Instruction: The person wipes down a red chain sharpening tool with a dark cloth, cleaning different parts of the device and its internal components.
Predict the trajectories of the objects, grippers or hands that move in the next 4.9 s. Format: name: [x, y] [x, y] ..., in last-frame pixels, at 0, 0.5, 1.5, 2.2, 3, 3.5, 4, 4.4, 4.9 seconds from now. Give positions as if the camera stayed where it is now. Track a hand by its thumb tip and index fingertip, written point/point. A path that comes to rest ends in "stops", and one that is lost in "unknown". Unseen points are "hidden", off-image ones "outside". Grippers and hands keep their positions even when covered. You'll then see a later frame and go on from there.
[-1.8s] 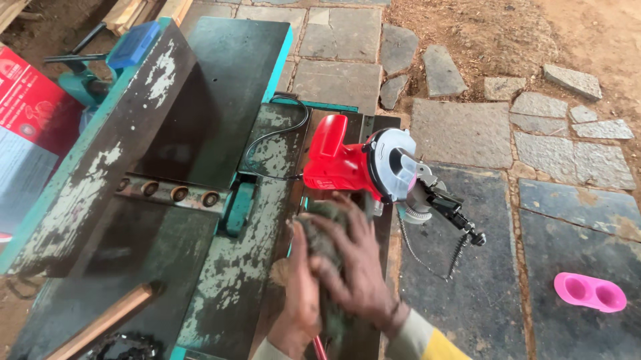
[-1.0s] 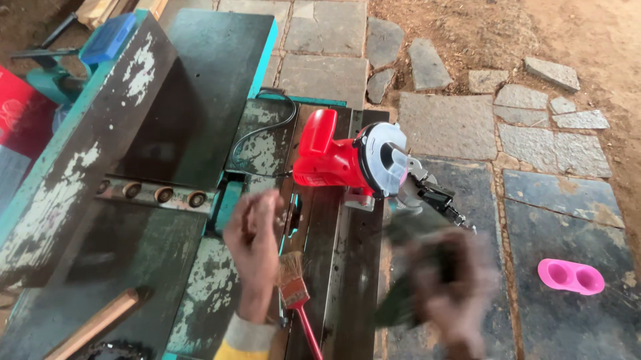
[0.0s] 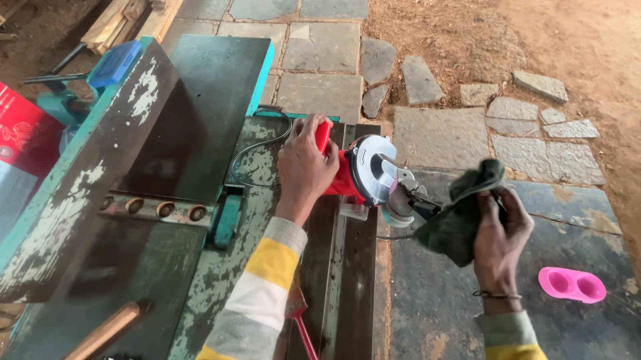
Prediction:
dark green cloth: [461, 215] [429, 224] [418, 221] [447, 211] [429, 194] [416, 223] [436, 186] [438, 203] [538, 228]
right hand: [477, 192]/[472, 187] [428, 232]/[413, 195] [428, 204]/[429, 181] [459, 194]/[457, 171] [435, 192]/[428, 173] [421, 235]/[423, 226] [443, 172]/[442, 161] [464, 201]/[456, 194] [564, 208]/[549, 188]

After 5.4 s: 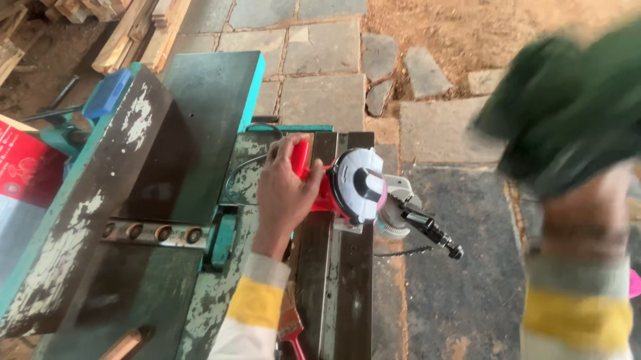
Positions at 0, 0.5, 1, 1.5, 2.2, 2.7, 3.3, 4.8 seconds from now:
dark green cloth: [566, 110] [337, 287] [318, 290] [482, 194] [420, 210] [510, 210] [445, 206] [470, 226]
left hand: [317, 158]/[303, 134] [319, 282]/[310, 242] [298, 274]/[309, 257] [316, 153]/[302, 127] [312, 146]/[311, 145] [312, 146]/[312, 145] [319, 138]/[320, 136] [318, 140]/[317, 136]
right hand: [612, 84]/[577, 73] [362, 290]/[363, 250] [325, 318]/[324, 258] [483, 197]/[482, 174] [426, 200]/[425, 179] [529, 184]/[518, 177] [413, 199]/[420, 176] [423, 213]/[440, 189]

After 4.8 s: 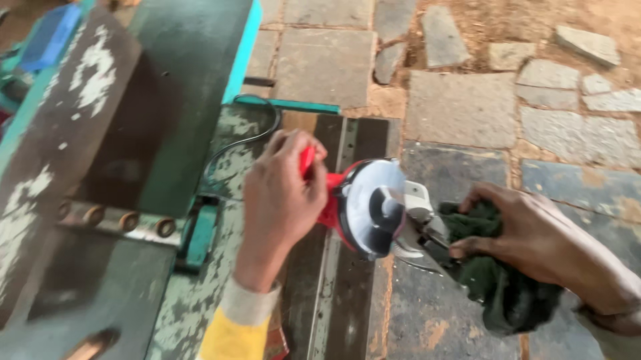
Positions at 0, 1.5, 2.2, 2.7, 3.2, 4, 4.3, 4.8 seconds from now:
dark green cloth: [498, 270] [524, 217] [465, 240] [446, 204] [399, 188] [389, 308] [290, 281] [142, 196]
left hand: [316, 155]/[315, 151] [315, 153]/[316, 149] [324, 156]/[326, 152] [324, 163]/[327, 161] [326, 161]/[330, 157] [398, 358]/[376, 276] [250, 275]/[245, 247] [128, 202]/[104, 185]
right hand: [441, 247]/[463, 214] [549, 196]/[568, 179] [479, 212]/[469, 196] [439, 199]/[434, 178] [388, 188]/[381, 177] [475, 298]/[443, 230] [355, 353]/[342, 278] [402, 307]/[398, 290]

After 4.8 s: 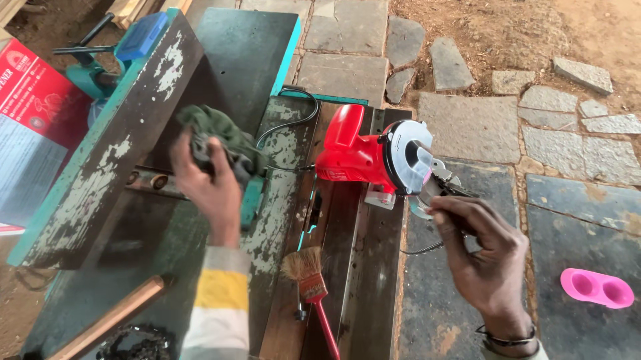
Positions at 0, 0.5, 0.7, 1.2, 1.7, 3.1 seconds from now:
dark green cloth: [220, 143] [214, 124] stops
left hand: [216, 141]/[198, 127] [258, 113]/[212, 78] [341, 119]/[320, 83] [368, 118]/[373, 100] [370, 120]/[379, 102] [388, 201]/[379, 182]
right hand: [439, 214]/[436, 201] [462, 215]/[462, 201] [464, 216]/[467, 200] [447, 213]/[481, 178] [440, 215]/[468, 185] [436, 217]/[452, 189]

